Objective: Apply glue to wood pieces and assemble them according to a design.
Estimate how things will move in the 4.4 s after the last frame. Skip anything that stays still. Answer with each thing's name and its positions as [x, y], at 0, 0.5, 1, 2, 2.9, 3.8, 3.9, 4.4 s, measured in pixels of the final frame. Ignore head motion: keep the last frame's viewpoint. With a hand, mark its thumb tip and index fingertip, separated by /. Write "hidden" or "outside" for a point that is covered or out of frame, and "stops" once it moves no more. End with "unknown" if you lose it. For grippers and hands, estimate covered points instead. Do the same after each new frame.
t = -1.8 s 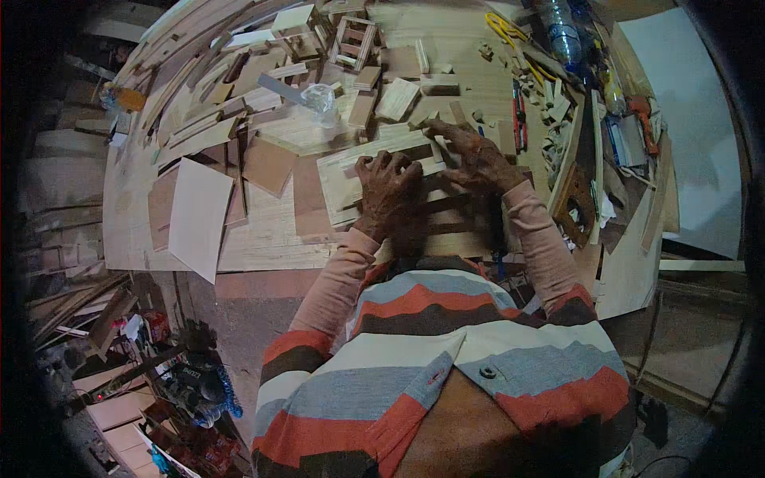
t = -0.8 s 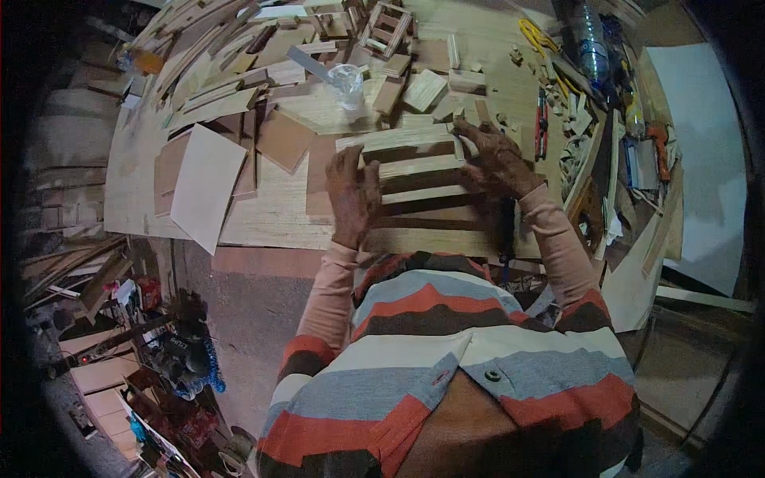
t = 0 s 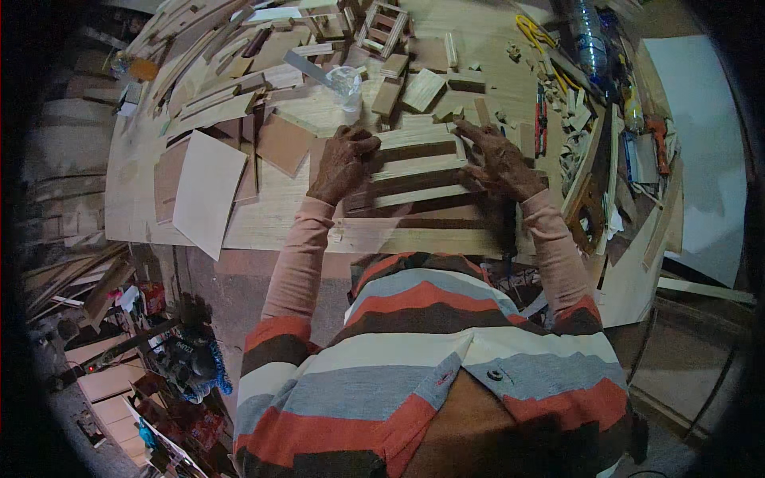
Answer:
left hand: [375, 158]/[377, 145] [380, 186]/[374, 161] [382, 187]/[379, 166] [376, 187]/[378, 170] [383, 188]/[362, 142] [385, 192]/[371, 141] [385, 188]/[367, 139] [438, 156]/[436, 122]
right hand: [468, 169]/[459, 122] [466, 176]/[477, 118] [470, 172]/[484, 114] [470, 171]/[483, 112] [419, 129]/[423, 97] [425, 126]/[432, 94] [452, 111]/[452, 84] [492, 122]/[497, 111]

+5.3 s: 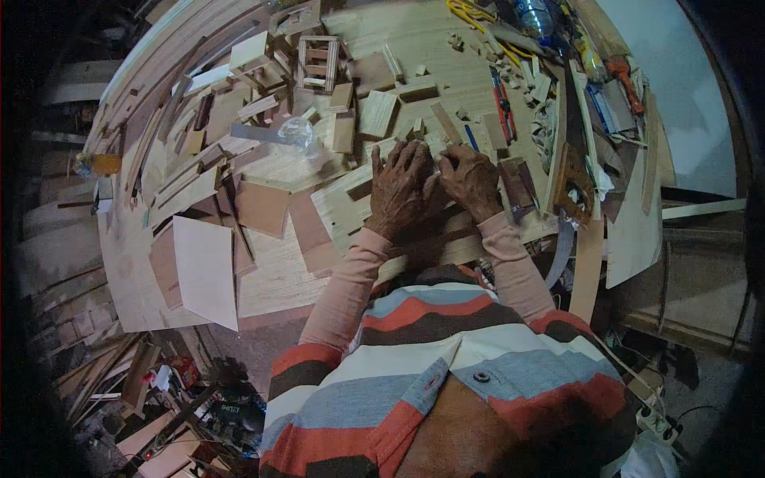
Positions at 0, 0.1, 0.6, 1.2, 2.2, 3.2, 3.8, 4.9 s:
short wooden strip: hidden hidden hidden hidden hidden [456, 150] [442, 112] [366, 191]
left hand: [434, 176]/[421, 144] [434, 176]/[422, 143] [435, 175]/[422, 143] [432, 177]/[427, 145] [435, 177]/[429, 150] [391, 177]/[367, 149] [357, 209]/[333, 187] [356, 204]/[335, 182]
right hand: [441, 160]/[446, 156] [441, 160]/[447, 159] [445, 159]/[449, 151] [433, 157]/[447, 153] [440, 155]/[444, 151] [463, 152]/[460, 144] [437, 121]/[445, 117] [376, 201]/[381, 195]

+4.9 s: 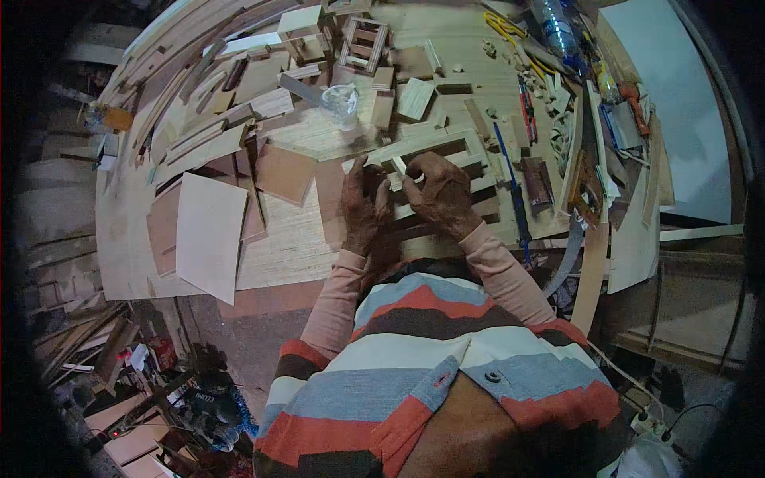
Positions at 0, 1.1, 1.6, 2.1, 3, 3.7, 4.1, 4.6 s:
left hand: [383, 182]/[365, 156] [395, 189]/[372, 162] [389, 188]/[371, 162] [390, 190]/[369, 162] [395, 196]/[368, 161] stops
right hand: [408, 176]/[413, 171] [406, 182]/[407, 170] [399, 186]/[405, 171] [400, 181]/[404, 172] [429, 180]/[424, 164] [427, 189]/[420, 174] [426, 186]/[420, 168] [394, 180]/[404, 169]

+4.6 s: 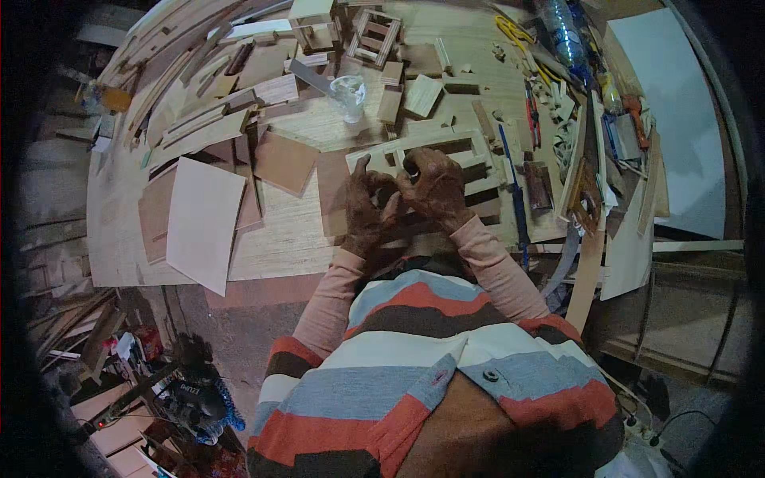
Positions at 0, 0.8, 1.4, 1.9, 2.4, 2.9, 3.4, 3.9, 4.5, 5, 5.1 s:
short wooden strip: [399, 160] [395, 160] [398, 164] [396, 163] [396, 162] [398, 163] [398, 164] [396, 176] [524, 198] [535, 216] [535, 216]
left hand: [395, 194]/[368, 157] [387, 187]/[365, 155] [382, 154]/[371, 127] [385, 158]/[369, 128] [384, 159]/[369, 127] [386, 162]/[367, 124] [385, 163]/[365, 126] [385, 162]/[366, 124] [377, 202]/[358, 142] [378, 200]/[348, 143] [378, 200]/[349, 144]
right hand: [398, 176]/[409, 165] [398, 172]/[407, 170] [408, 185]/[408, 169] [404, 184]/[408, 176] [401, 181]/[407, 172] [411, 181]/[414, 172] [410, 181]/[415, 172] [412, 186]/[413, 165] [507, 178]/[505, 169] [492, 188]/[490, 162] [489, 187]/[488, 160]

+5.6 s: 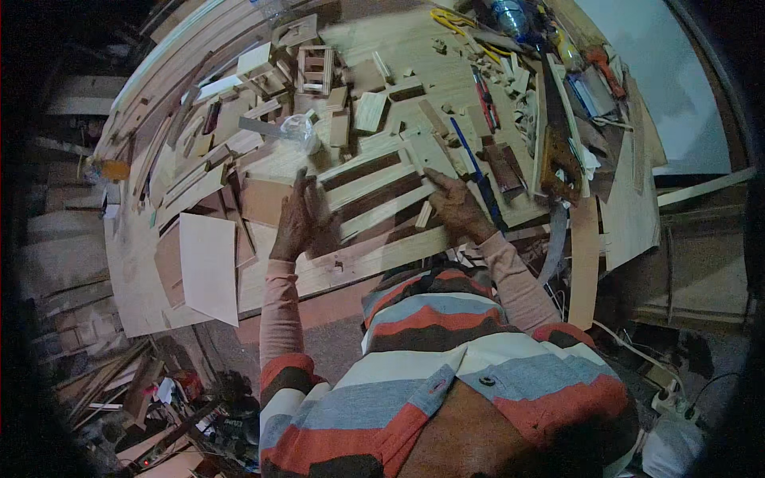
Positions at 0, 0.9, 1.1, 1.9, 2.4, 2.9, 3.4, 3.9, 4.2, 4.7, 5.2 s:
small saw with blue blade: [477, 173] [471, 169] [478, 178] [475, 178] [481, 168] [459, 185] [459, 185] [459, 187] [461, 187] [460, 189] [456, 179]
left hand: [332, 216]/[303, 172] [431, 210]/[432, 189] [435, 198]/[431, 181] [454, 175]/[430, 137] [443, 179]/[435, 163] [441, 176]/[428, 166] [443, 176]/[435, 161] [441, 169]/[441, 151] [447, 177]/[440, 157] stops
right hand: [434, 197]/[427, 172] [466, 150]/[466, 149] [480, 152]/[485, 153] [486, 206]/[492, 189] [489, 202]/[495, 184] [479, 236]/[476, 191] [476, 238]/[475, 196] [472, 239]/[474, 199] [474, 236]/[474, 197] [469, 241]/[471, 200] [466, 231]/[468, 191]

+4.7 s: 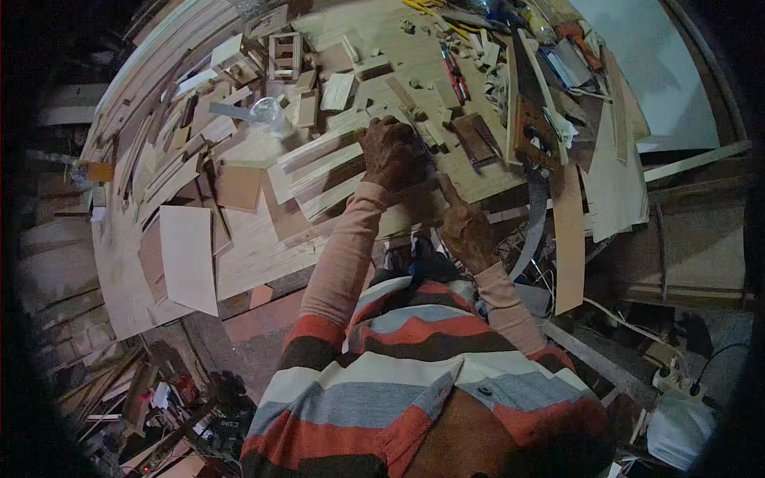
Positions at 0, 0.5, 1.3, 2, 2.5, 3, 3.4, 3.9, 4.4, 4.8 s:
small saw with blue blade: [432, 163] [427, 152] [431, 158] [426, 149] [428, 146] [429, 146] [436, 157] [433, 152] [439, 136] [438, 109]
right hand: [444, 215]/[443, 172] [441, 205]/[440, 163] [444, 208]/[441, 165] [438, 197]/[436, 153] [440, 197]/[441, 154] [442, 199]/[443, 154] [445, 207]/[454, 158] [446, 212]/[447, 165] [448, 179]/[462, 142] [432, 143]/[451, 120]

